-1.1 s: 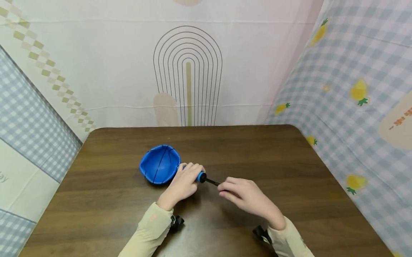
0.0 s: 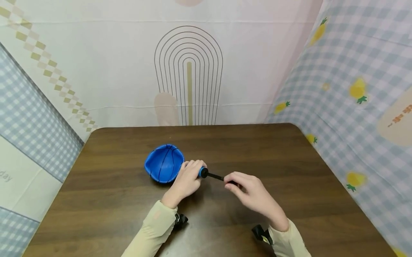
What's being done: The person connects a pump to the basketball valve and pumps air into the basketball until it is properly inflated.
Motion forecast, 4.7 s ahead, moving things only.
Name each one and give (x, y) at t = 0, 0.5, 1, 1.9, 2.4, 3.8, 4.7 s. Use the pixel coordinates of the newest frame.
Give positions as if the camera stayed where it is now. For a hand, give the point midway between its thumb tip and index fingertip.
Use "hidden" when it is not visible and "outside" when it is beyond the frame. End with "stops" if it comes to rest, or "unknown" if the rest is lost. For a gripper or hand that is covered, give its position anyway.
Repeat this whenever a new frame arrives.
right hand: (224, 186) (211, 184) (230, 184) (224, 182) (207, 181) (211, 184) (209, 185)

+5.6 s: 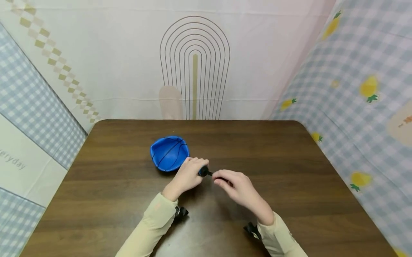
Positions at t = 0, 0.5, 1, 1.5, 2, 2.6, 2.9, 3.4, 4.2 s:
deflated blue basketball: (170, 153) (170, 151) (168, 150) (170, 149) (167, 149) (170, 149) (169, 146) (172, 143) (174, 143)
blue and black hand pump: (202, 170) (201, 172) (200, 168) (200, 170) (199, 168) (201, 167) (198, 161) stops
left hand: (206, 171) (206, 172) (203, 169) (202, 168) (204, 167) (207, 165) (201, 158) stops
right hand: (214, 183) (208, 185) (210, 181) (209, 188) (206, 182) (215, 193) (214, 180) (202, 168) (206, 167)

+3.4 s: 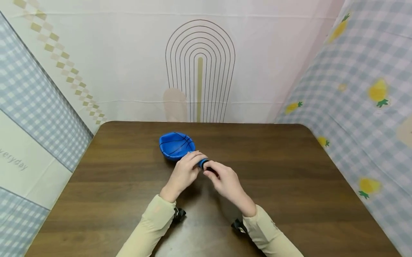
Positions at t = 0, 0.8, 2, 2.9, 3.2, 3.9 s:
right hand: (206, 172) (210, 170) (208, 173) (211, 186) (208, 173) (208, 180)

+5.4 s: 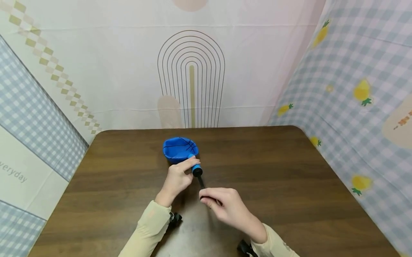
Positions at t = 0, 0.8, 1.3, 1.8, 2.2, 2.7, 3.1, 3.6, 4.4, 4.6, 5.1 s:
right hand: (200, 196) (199, 183) (197, 193) (196, 190) (199, 178) (202, 177) (201, 190) (201, 191) (202, 189) (204, 176) (205, 180)

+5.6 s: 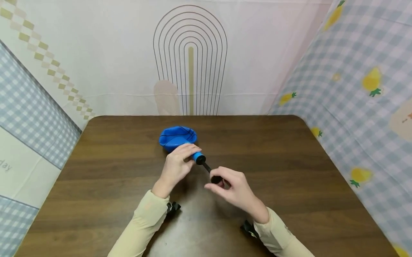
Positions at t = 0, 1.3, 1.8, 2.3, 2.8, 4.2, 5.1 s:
deflated blue basketball: (178, 138) (166, 147) (165, 150) (165, 151) (166, 152) stops
blue and black hand pump: (198, 157) (198, 162) (200, 164) (203, 165) (206, 164) stops
left hand: (201, 154) (202, 160) (205, 164) (208, 165) (212, 163) stops
right hand: (208, 181) (222, 176) (224, 177) (221, 175) (220, 173) (232, 168) (224, 166)

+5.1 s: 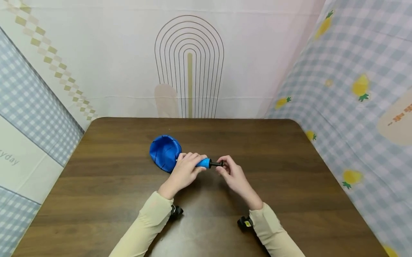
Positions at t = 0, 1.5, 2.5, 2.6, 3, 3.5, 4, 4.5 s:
right hand: (219, 165) (221, 169) (215, 166) (218, 166) (217, 165) (221, 164) (225, 161) (226, 160)

